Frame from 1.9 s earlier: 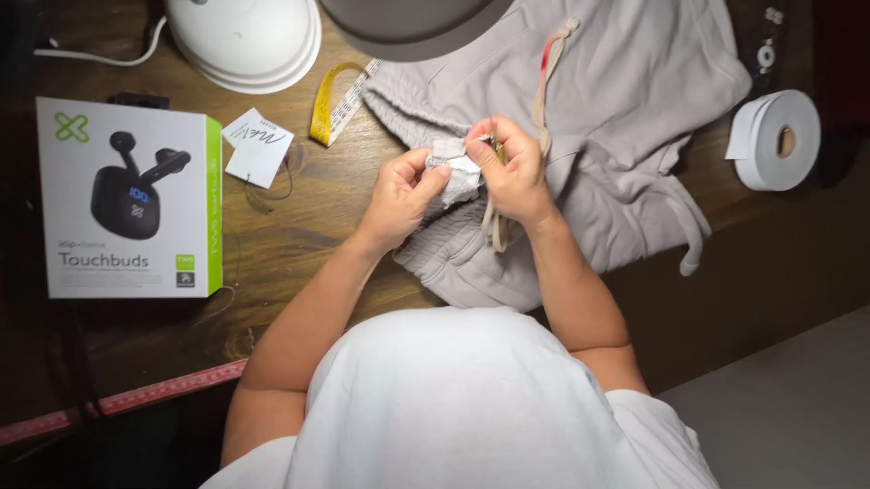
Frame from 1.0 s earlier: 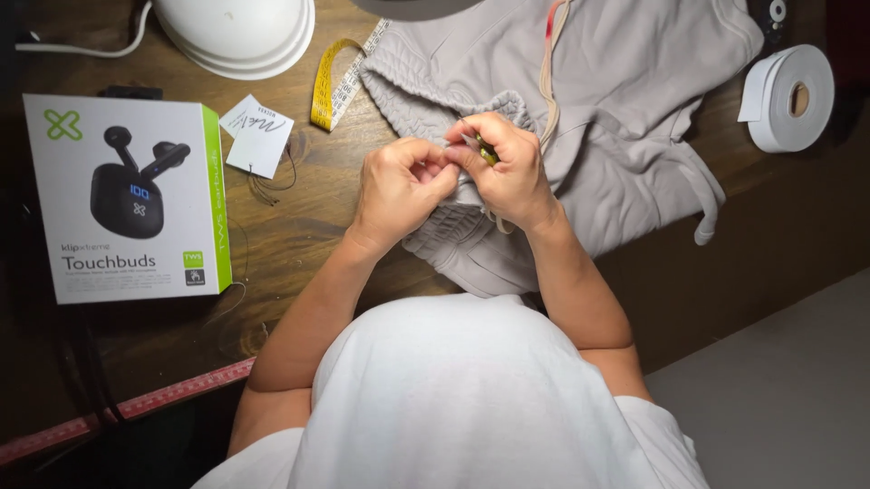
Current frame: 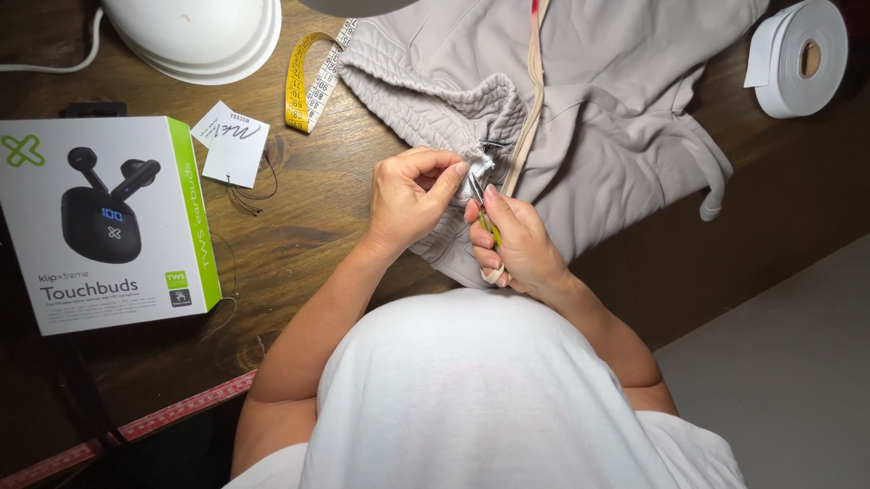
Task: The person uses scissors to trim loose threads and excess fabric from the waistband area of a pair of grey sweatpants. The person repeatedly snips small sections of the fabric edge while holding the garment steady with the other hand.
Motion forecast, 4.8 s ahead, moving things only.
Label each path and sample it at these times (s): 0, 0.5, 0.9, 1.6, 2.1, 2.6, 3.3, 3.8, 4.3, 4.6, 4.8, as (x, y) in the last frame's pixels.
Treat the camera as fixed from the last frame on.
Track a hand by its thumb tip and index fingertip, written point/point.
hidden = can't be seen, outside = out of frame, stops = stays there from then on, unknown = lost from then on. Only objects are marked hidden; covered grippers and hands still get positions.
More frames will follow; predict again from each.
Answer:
grey sweatpants: (557, 115) (557, 121) (554, 122) (557, 119) (561, 117) (563, 115) (566, 117) (571, 122) stops
yellow-handled thread snips: (485, 215) (488, 209) (493, 218) (501, 229) (494, 166) (494, 183) (495, 207) (497, 210) (501, 211) (499, 209) (494, 204)
left hand: (460, 165)/(463, 165) (462, 169)/(465, 171) (461, 166)/(464, 172) (456, 162)/(457, 169) (469, 160)/(451, 176) (460, 157)/(458, 177) (464, 159)/(463, 178) stops
right hand: (489, 186)/(464, 216) (485, 181)/(473, 216) (487, 184)/(473, 215) (496, 184)/(475, 215) (479, 163)/(477, 162) (507, 164)/(499, 178) (497, 176)/(473, 210) (495, 179)/(480, 212) (502, 180)/(479, 214) (498, 178)/(477, 212) (494, 171)/(474, 206)

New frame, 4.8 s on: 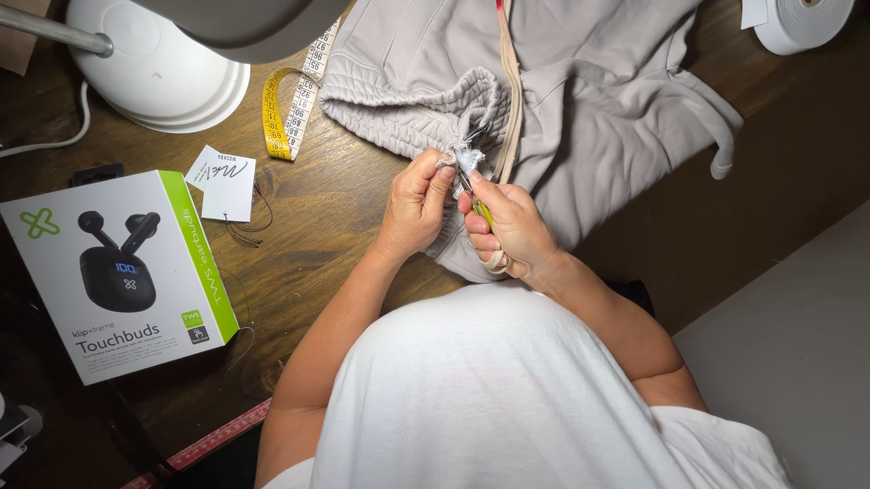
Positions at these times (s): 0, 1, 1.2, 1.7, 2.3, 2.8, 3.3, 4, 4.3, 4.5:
grey sweatpants: (544, 106) (537, 107) (541, 108) (542, 105) (542, 103) (547, 115) (555, 130) (555, 90) (550, 73) (539, 64)
yellow-handled thread snips: (477, 202) (483, 206) (477, 204) (479, 202) (477, 198) (420, 397) (458, 315) (499, 227) (514, 193) (462, 164)
beige cord with red mark: (514, 122) (512, 123) (513, 124) (513, 121) (513, 119) (547, 196) (578, 248) (605, 269) (523, 255) (484, 246)
left hand: (446, 164)/(448, 186) (441, 164)/(446, 182) (441, 165)/(445, 184) (440, 165)/(446, 188) (445, 168)/(445, 188) (473, 170)/(445, 177) (458, 109)/(441, 133) (442, 104)/(437, 125) (440, 112)/(435, 130) (430, 110)/(428, 127)
right hand: (472, 170)/(459, 207) (478, 176)/(462, 211) (475, 174)/(459, 209) (473, 168)/(461, 204) (474, 169)/(462, 205) (467, 339)/(518, 325) (514, 310)/(544, 301) (559, 306)/(574, 287) (496, 205)/(488, 198) (457, 180)/(444, 152)

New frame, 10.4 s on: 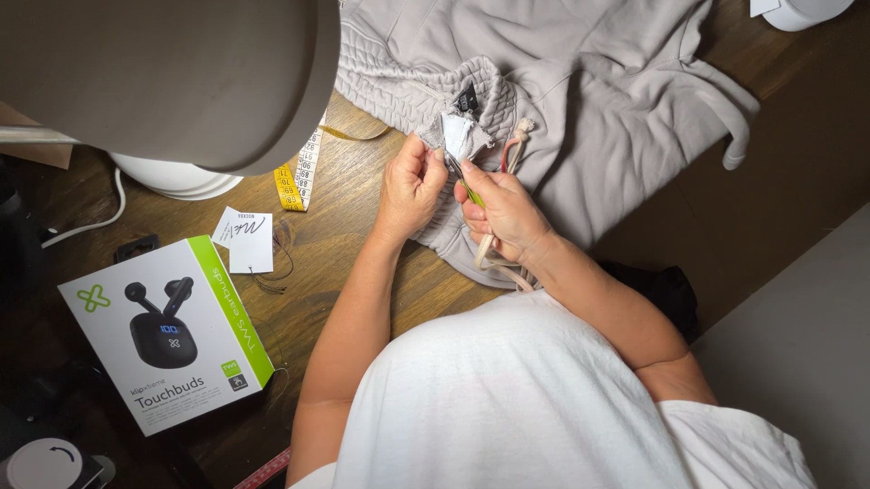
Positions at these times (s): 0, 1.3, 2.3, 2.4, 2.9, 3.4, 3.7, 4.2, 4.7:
yellow-handled thread snips: (466, 186) (476, 186) (506, 136) (502, 141) (476, 183) (480, 193) stops
beige cord with red mark: (487, 250) (501, 252) (510, 244) (514, 249) (504, 263) (503, 260) (499, 258) stops
left hand: (437, 153)/(434, 166) (431, 152)/(430, 164) (439, 164)/(436, 176) stops
right hand: (463, 159)/(456, 195) (473, 159)/(465, 199) (469, 139)/(491, 130) (468, 149)/(490, 138) (479, 174)/(470, 207) (478, 166)/(472, 204) stops

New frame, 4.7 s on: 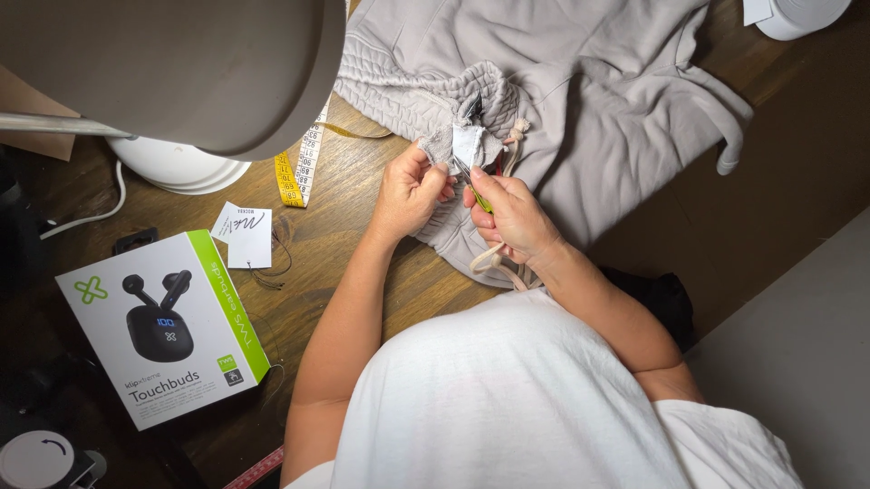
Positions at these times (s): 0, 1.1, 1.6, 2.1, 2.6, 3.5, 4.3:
yellow-handled thread snips: (476, 192) (483, 138) (491, 142) (513, 190) (482, 191) (481, 187) (484, 196)
beige cord with red mark: (492, 255) (511, 245) (511, 246) (514, 244) (495, 260) (492, 255) (497, 260)
left hand: (442, 165)/(447, 168) (451, 154)/(441, 165) (452, 158)/(441, 146) (443, 152)/(447, 153) (447, 154)/(447, 161) (447, 158)/(447, 167) (440, 154)/(442, 159)
right hand: (475, 166)/(466, 201) (460, 143)/(468, 150) (477, 144)/(474, 158) (521, 148)/(490, 181) (484, 166)/(468, 199) (483, 160)/(470, 195) (482, 173)/(473, 207)

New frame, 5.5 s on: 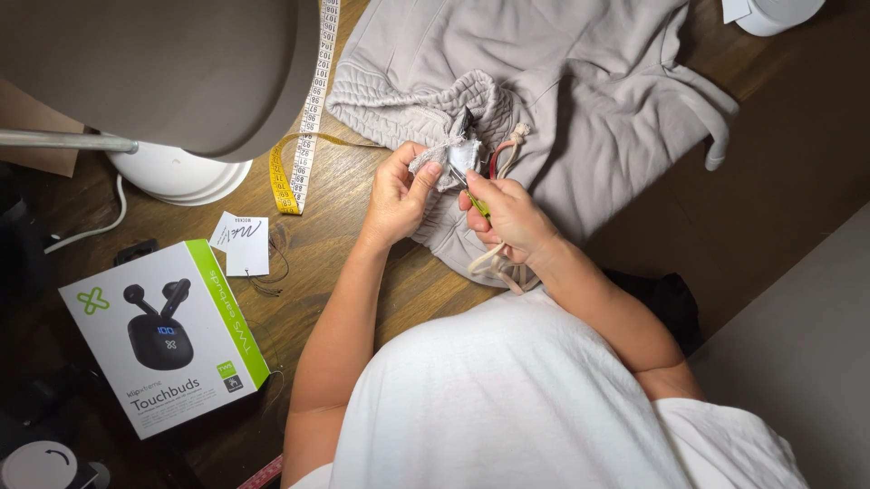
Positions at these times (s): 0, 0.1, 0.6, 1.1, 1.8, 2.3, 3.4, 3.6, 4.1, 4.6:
yellow-handled thread snips: (473, 197) (471, 197) (471, 201) (474, 206) (470, 200) (472, 204) (497, 160) (494, 175) (487, 211) (486, 205)
beige cord with red mark: (489, 257) (486, 258) (482, 262) (488, 265) (483, 261) (484, 260) (506, 244) (506, 247) (487, 259) (488, 259)
left hand: (438, 160)/(440, 166) (440, 162)/(440, 166) (439, 162)/(440, 166) (441, 166)/(441, 170) (440, 168)/(442, 173) (440, 168)/(443, 173) (455, 170)/(456, 168) stops
right hand: (469, 171)/(462, 204) (468, 172)/(461, 205) (469, 175)/(459, 209) (470, 178)/(462, 213) (466, 174)/(459, 207) (463, 176)/(461, 207) (477, 162)/(482, 153) (515, 156)/(490, 170) (488, 184)/(467, 211) (481, 178)/(474, 212)

